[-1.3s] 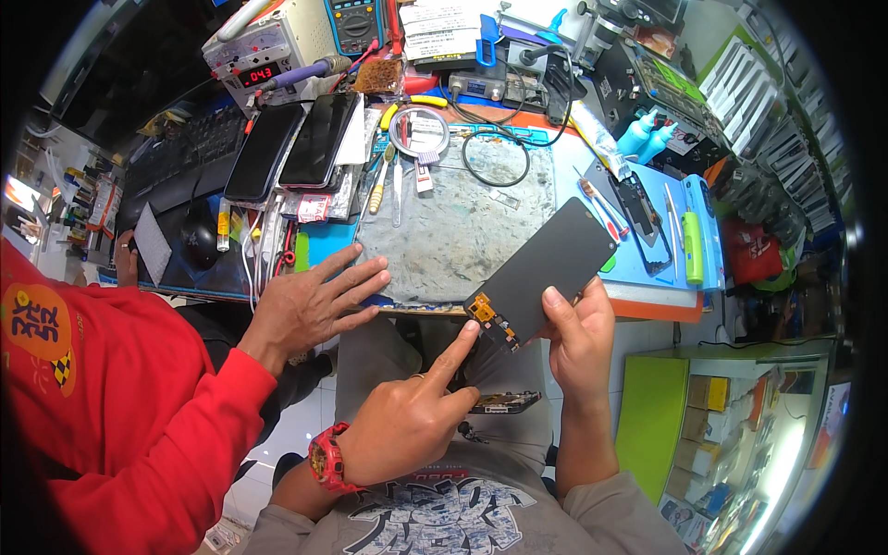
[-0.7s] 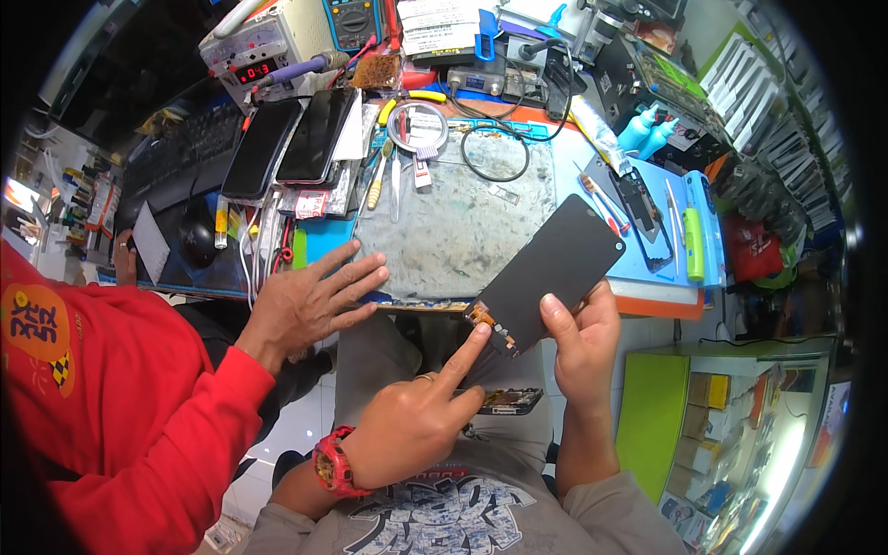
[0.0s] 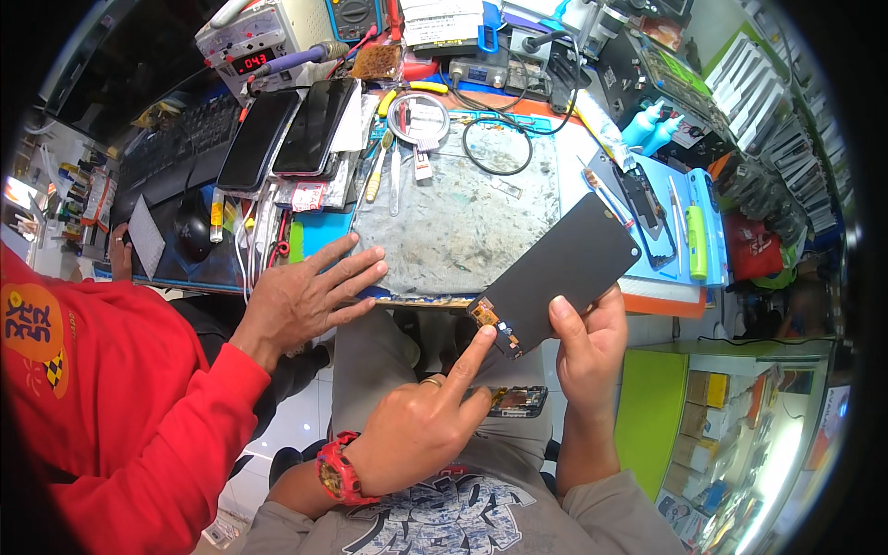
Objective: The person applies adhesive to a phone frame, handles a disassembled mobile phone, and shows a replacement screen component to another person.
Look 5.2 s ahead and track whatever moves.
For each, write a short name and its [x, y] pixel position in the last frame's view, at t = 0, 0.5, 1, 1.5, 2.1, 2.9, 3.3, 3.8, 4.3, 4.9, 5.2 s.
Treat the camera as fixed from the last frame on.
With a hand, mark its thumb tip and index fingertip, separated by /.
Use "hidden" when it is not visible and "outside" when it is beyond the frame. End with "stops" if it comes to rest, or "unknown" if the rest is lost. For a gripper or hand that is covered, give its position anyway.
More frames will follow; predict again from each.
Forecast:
black replacement screen with orange flex cable: [556, 272] [554, 279] [549, 283] [561, 278] [493, 247] [471, 243] [472, 242] [470, 238] [312, 171] [287, 142] [285, 154]
disassembled Realme phone: [505, 402] [505, 396] [503, 392] [497, 393] [486, 412] [470, 408] [467, 409] [455, 404] [430, 413] [406, 417] [401, 405]
left hand: [456, 410]/[467, 397] [455, 408]/[469, 388] [454, 402]/[464, 388] [452, 403]/[453, 396] [450, 424]/[457, 409] [427, 421]/[440, 408] [433, 422]/[437, 410] [438, 418]/[433, 405] [429, 422]/[429, 411] [409, 424]/[415, 404] [400, 411]/[407, 394]
right hand: [561, 300]/[570, 272] [549, 315]/[562, 274] [542, 325]/[552, 290] [553, 318]/[563, 276] [511, 240]/[509, 231] [496, 247]/[498, 242] [498, 246]/[496, 241] [495, 245]/[491, 238] [340, 152]/[350, 168] [295, 122]/[320, 137] [444, 240]/[448, 227]

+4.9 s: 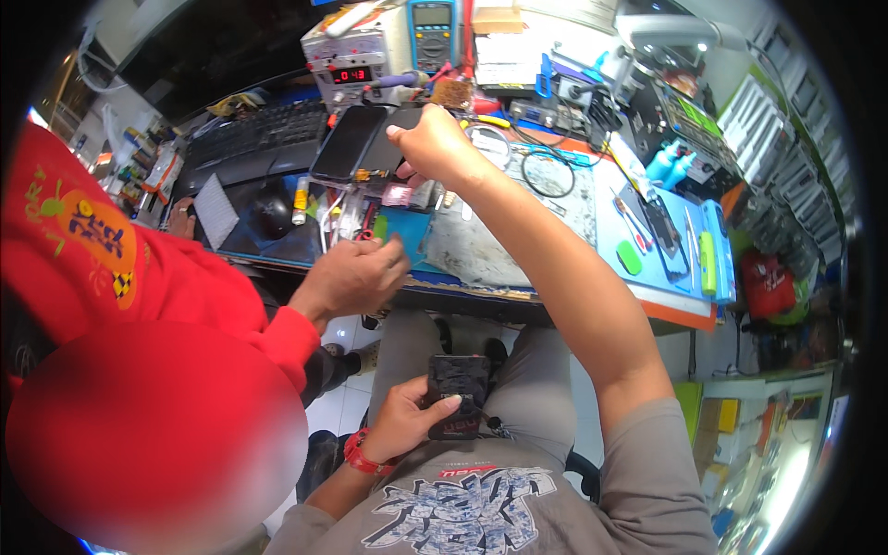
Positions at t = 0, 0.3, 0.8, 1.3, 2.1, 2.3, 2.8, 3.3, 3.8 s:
black replacement screen with orange flex cable: [387, 146] [405, 150] stops
disassembled Realme phone: [457, 395] [452, 386] [494, 361] [503, 362] [578, 323] [588, 287] [563, 237] [523, 238] [520, 243]
left hand: [459, 401]/[465, 385] [451, 390]/[457, 377] [488, 359]/[497, 350] [505, 362]/[504, 357] [446, 350]/[454, 345] [411, 354]/[423, 353] [414, 352]/[427, 348] [411, 354]/[424, 350] [406, 355]/[419, 350]
right hand: [390, 132]/[406, 149] [511, 236]/[512, 230] [582, 372]/[584, 362] [506, 394]/[507, 374] [579, 351]/[582, 334] [593, 316]/[594, 301] [594, 268]/[597, 256] [551, 259]/[548, 245] [539, 267]/[540, 254]

